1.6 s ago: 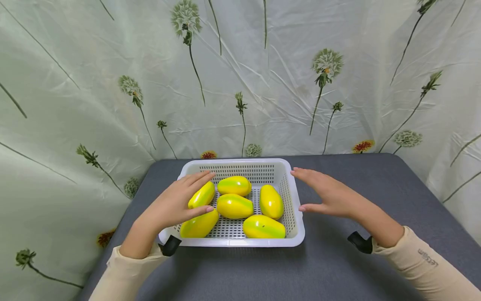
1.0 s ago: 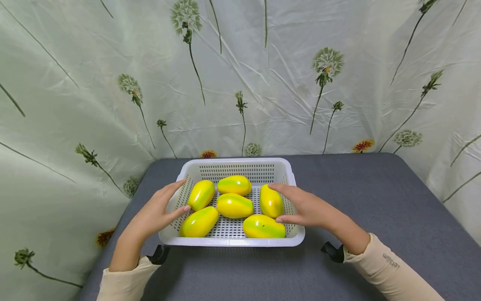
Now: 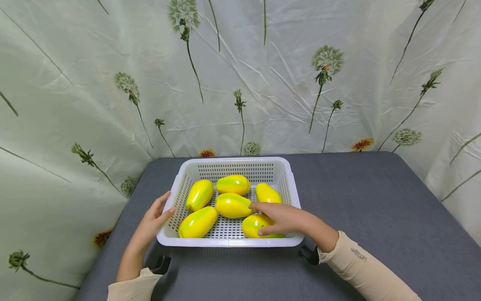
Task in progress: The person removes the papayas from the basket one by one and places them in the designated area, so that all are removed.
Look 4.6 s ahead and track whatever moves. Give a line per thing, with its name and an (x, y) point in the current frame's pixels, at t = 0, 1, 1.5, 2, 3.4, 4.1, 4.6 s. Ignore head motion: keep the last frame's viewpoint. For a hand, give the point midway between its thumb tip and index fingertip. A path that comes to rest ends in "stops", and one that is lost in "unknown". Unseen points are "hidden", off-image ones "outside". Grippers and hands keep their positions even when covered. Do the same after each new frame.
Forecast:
yellow-green papaya: (262, 227) (257, 222) (258, 210) (280, 188) (312, 186) stops
right hand: (251, 223) (252, 219) (256, 210) (282, 189) (311, 181) (314, 178) (310, 171)

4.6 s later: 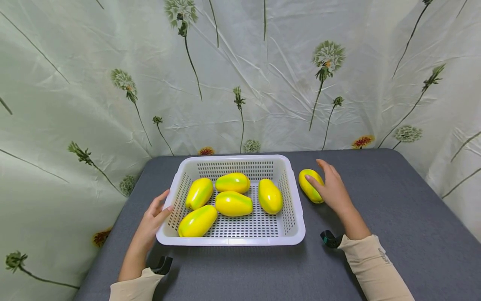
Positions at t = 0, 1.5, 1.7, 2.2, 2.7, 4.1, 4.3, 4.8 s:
yellow-green papaya: (270, 196) (267, 197) (264, 204) (258, 208) (255, 206) (276, 177) (290, 173) (323, 170)
right hand: (311, 169) (255, 190) (255, 194) (253, 208) (251, 205) (278, 176) (293, 173) (326, 168)

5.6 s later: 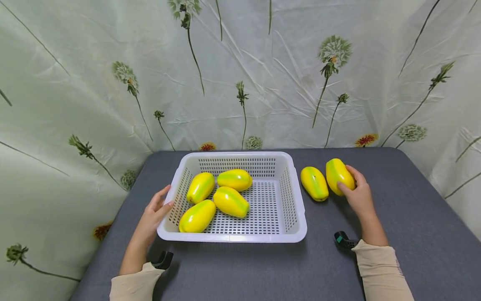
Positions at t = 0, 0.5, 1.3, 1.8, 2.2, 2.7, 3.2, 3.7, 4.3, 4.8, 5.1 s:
right hand: (343, 173) (340, 178) (343, 175) (348, 165) (347, 159) (325, 142) (261, 146) (223, 173) (222, 195) (226, 200) (227, 201)

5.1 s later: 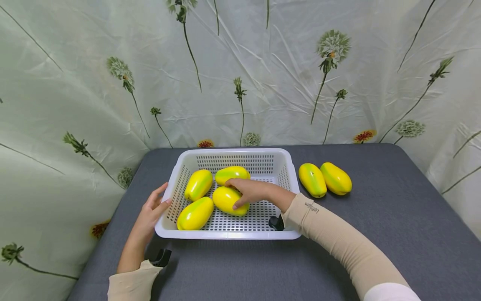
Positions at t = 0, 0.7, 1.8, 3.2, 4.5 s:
yellow-green papaya: (231, 201) (227, 187) (251, 156) (335, 152) (356, 175)
right hand: (225, 198) (225, 185) (254, 154) (339, 148) (360, 170)

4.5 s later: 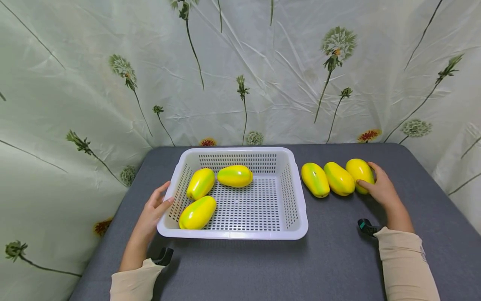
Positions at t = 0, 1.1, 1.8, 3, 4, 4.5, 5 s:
right hand: (364, 170) (363, 154) (333, 133) (239, 147) (231, 172) (233, 174) (234, 165)

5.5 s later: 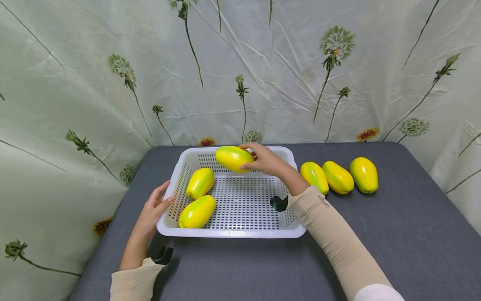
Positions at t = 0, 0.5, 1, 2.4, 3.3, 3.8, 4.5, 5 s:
yellow-green papaya: (234, 159) (243, 151) (259, 148) (312, 175) (320, 210) stops
right hand: (237, 157) (247, 150) (264, 148) (319, 179) (324, 213) (324, 210) (330, 201) (330, 185)

